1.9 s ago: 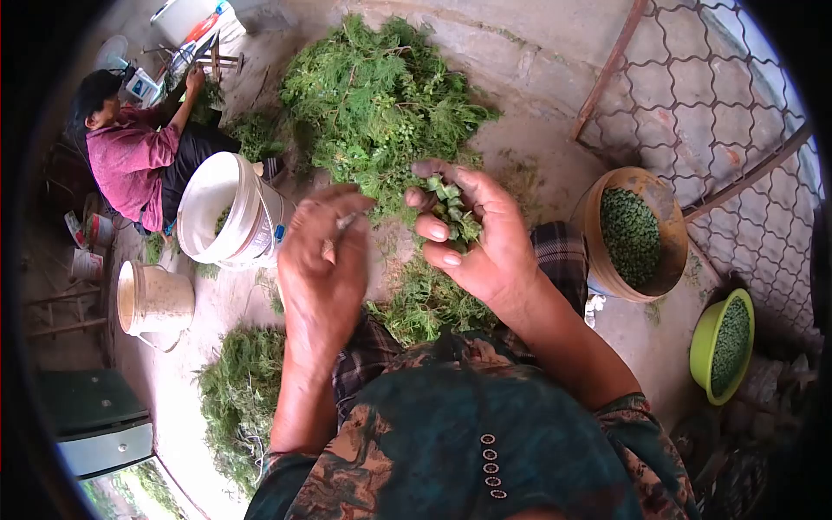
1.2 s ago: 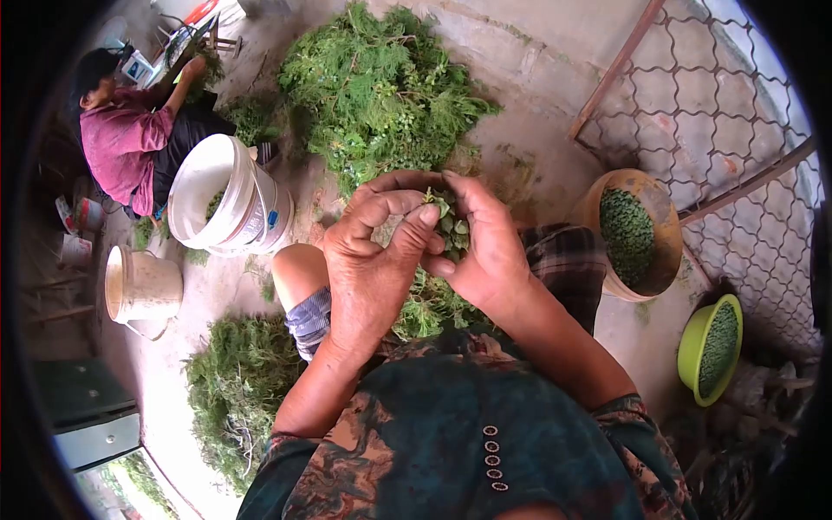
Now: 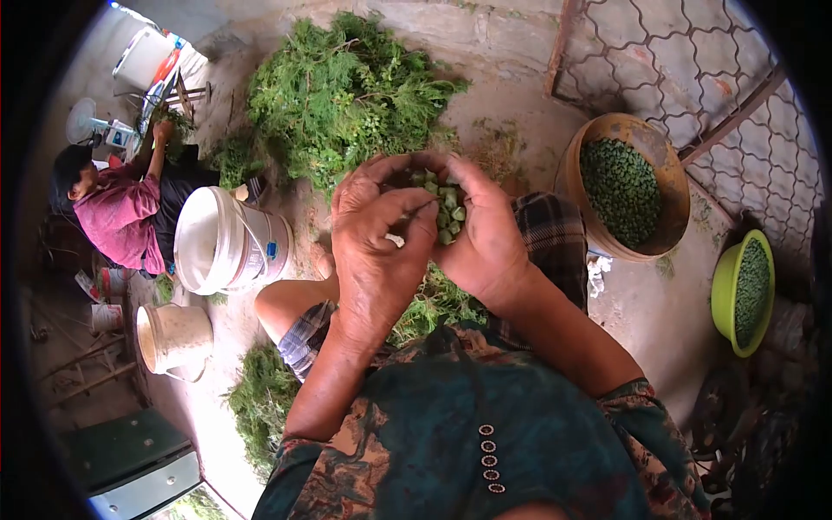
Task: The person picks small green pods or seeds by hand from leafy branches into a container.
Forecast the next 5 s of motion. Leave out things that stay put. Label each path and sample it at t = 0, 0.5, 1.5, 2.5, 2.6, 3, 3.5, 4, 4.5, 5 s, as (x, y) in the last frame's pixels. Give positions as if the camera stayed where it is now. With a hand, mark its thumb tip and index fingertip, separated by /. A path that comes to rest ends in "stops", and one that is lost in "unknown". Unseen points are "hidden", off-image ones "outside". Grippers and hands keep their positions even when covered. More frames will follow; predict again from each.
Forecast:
small green sprig: hidden hidden hidden hidden hidden hidden hidden (436, 210) (445, 139) (443, 135)
left hand: (429, 215)/(431, 195) (389, 182)/(394, 177) (294, 160)/(225, 158) (401, 237)/(385, 214) (400, 243)/(384, 217) (405, 249)/(397, 231) (426, 220)/(429, 214) (431, 211)/(430, 207) (440, 148)/(438, 145) (441, 144)/(446, 146)
right hand: (454, 153)/(420, 154) (452, 169)/(423, 182) (606, 104)/(602, 62) unknown

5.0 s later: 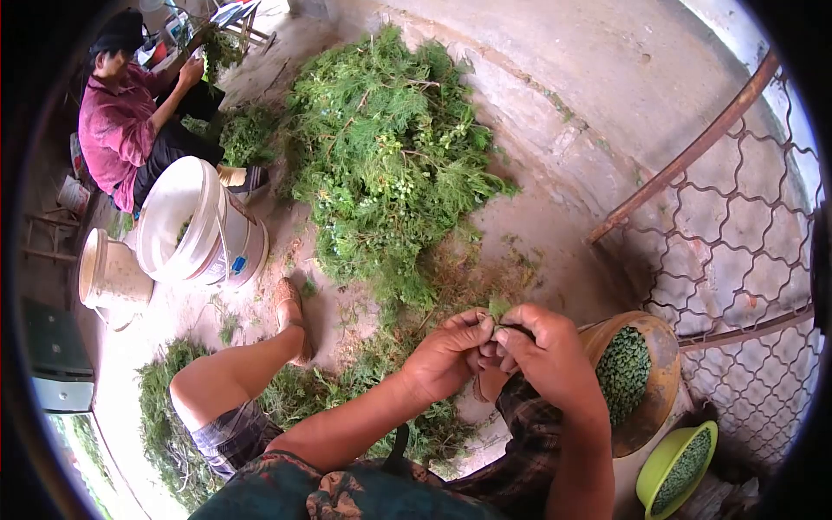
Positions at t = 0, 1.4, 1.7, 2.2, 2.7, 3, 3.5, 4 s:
leafy cypress sprig with pods: hidden (401, 211) (424, 201) (425, 240) (377, 256) (369, 260) (389, 263) (397, 251)
left hand: (487, 321)/(490, 321) (398, 217)/(392, 220) (407, 194)/(408, 185) (402, 221)/(407, 213) (360, 229)/(372, 223) (379, 249)/(383, 253) (384, 220)/(387, 231) (384, 209)/(392, 229)
right hand: (502, 339)/(510, 337) (522, 293)/(509, 299) (512, 256)/(504, 249) (489, 227)/(478, 223) (417, 233)/(412, 245) (396, 249)/(399, 257) (430, 250)/(427, 249) (449, 238)/(430, 244)

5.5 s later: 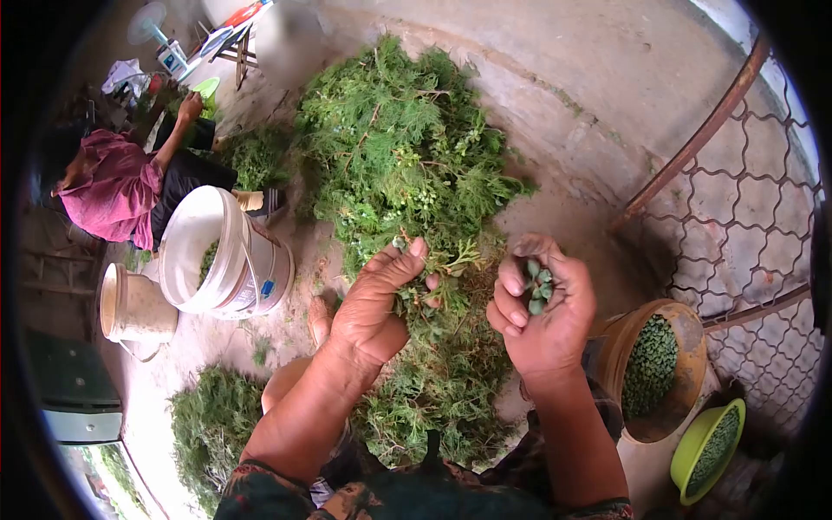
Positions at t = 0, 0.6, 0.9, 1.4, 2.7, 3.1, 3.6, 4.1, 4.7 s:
leafy cypress sprig with pods: (434, 269) (441, 274) (396, 275) (422, 275) (433, 277) (405, 271) (419, 274) (407, 258) (398, 263)
handful of green pods: (537, 286) (508, 307) (490, 319) (505, 310) hidden (503, 308) (475, 299) (448, 296) (472, 317)
left hand: (419, 242)/(415, 247) (417, 250)/(423, 256) (393, 244)/(404, 245) (442, 272)/(444, 261) (458, 272)/(459, 273) (401, 237)/(415, 246) (401, 246)/(419, 233) (396, 250)/(400, 240) (402, 237)/(410, 239)
right hand: (548, 248)/(529, 253) (464, 278)/(459, 277) (487, 295)/(479, 286) (503, 260)/(491, 270) (464, 294)/(463, 300) (515, 279)/(493, 280) (441, 295)/(448, 287) (430, 287)/(430, 281) (463, 285)/(452, 281)

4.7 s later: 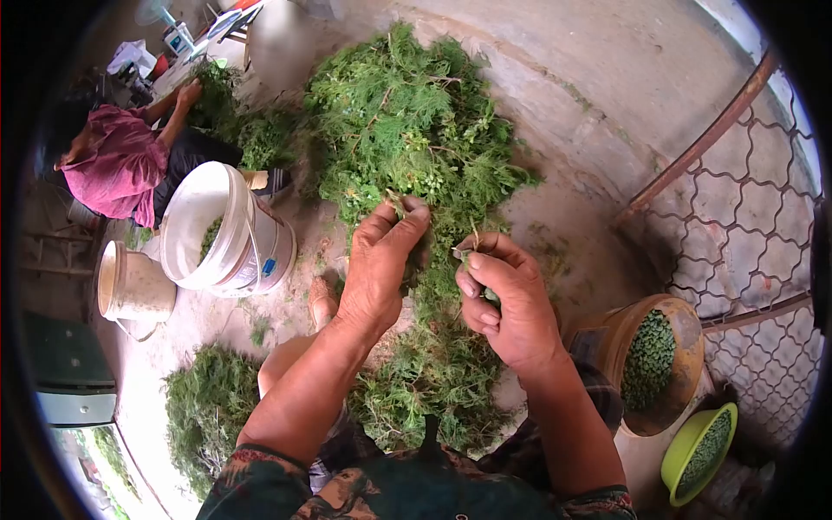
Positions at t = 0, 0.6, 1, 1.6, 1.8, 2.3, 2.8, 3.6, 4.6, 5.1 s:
leafy cypress sprig with pods: (412, 234) (427, 245) (443, 241) (444, 237) (442, 246) (443, 240) (439, 246) (452, 251) (460, 257) (466, 256)
handful of green pods: (486, 289) (515, 286) (488, 277) hidden hidden hidden (499, 286) (531, 262) (558, 302) (545, 288)
left hand: (418, 209)/(425, 212) (420, 211)/(429, 209) (438, 230)/(449, 215) (442, 229)/(458, 212) (439, 229)/(464, 212) (435, 208)/(471, 197) (428, 218)/(427, 224) (439, 233)/(447, 259) (442, 228)/(469, 223) (446, 226)/(465, 225)
right hand: (478, 256)/(467, 252) (515, 245)/(505, 260) (462, 262)/(475, 240) (454, 271)/(446, 252) (455, 262)/(452, 244) (459, 250)/(460, 245) (494, 247)/(489, 233) (544, 229)/(523, 229) (574, 255)/(557, 269) (517, 276)/(510, 276)

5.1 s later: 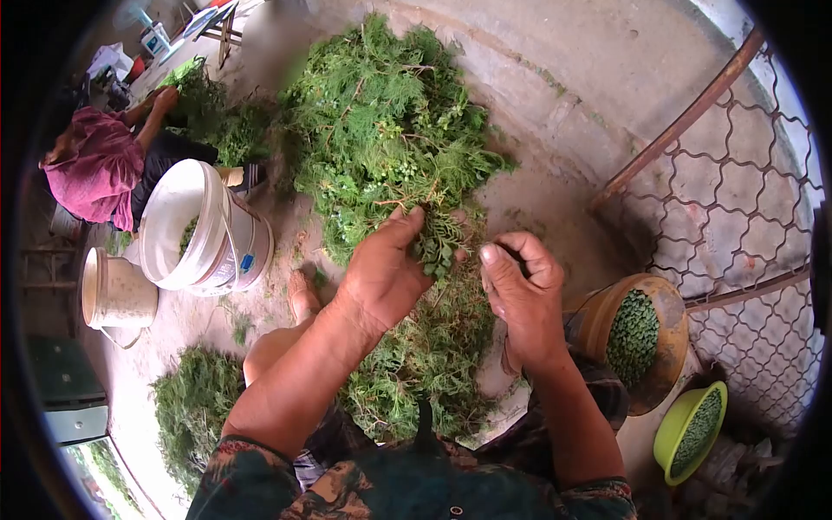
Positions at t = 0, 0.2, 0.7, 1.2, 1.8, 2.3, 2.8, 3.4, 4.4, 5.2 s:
leafy cypress sprig with pods: (438, 237) (437, 244) (440, 243) (435, 233) (378, 225) (440, 249) (457, 249) (441, 214) (387, 194) (440, 235)
handful of green pods: (519, 264) (470, 276) (475, 270) (472, 271) (471, 285) (552, 272) hidden hidden hidden hidden
left hand: (416, 207)/(436, 206) (414, 212)/(443, 208) (424, 228)/(435, 221) (443, 239)/(442, 240) (379, 193)/(382, 200) (428, 226)/(438, 225) (453, 240)/(460, 232) (451, 227)/(438, 233) (410, 188)/(406, 180) (452, 256)/(464, 244)
right hand: (489, 253)/(483, 254) (439, 270)/(451, 248) (468, 229)/(460, 244) (476, 223)/(460, 247) (464, 254)/(458, 258) (566, 242)/(549, 248) (648, 305)/(656, 293) (467, 242)/(454, 240) (444, 257)/(441, 266) (450, 245)/(456, 227)

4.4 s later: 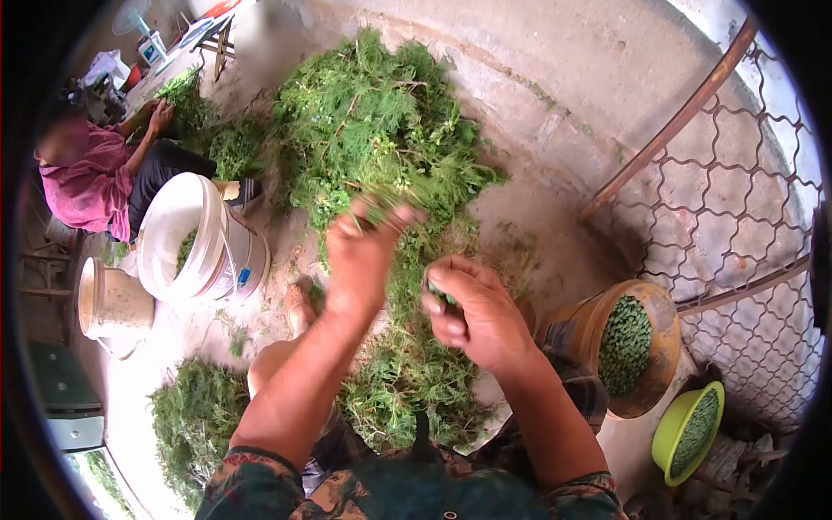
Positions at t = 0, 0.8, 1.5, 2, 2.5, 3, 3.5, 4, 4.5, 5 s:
leafy cypress sprig with pods: (385, 212) (435, 249) (437, 264) (445, 278) hidden hidden hidden hidden hidden hidden
handful of green pods: (443, 295) hidden hidden hidden (524, 295) (540, 298) (555, 302) (569, 305) (513, 320) (486, 309)
small green sprig: hidden hidden hidden hidden hidden hidden hidden (402, 312) (481, 272) (457, 271)
left hand: (407, 206)/(402, 198) (447, 269)/(458, 258) (437, 249)/(445, 258) (448, 249)/(453, 261) (400, 333)/(409, 323) (334, 325)/(331, 318) (403, 322)/(401, 313) (396, 306)/(399, 301) (457, 268)/(456, 260) (460, 287)/(462, 257)
right hand: (440, 270)/(436, 279) (444, 258)/(450, 242) (444, 274)/(454, 270) (456, 279)/(471, 277) (527, 260)/(514, 280) (439, 209)/(412, 215) (502, 230)/(475, 239) (582, 267)/(560, 288) (517, 278)/(505, 290) (478, 271)/(470, 271)

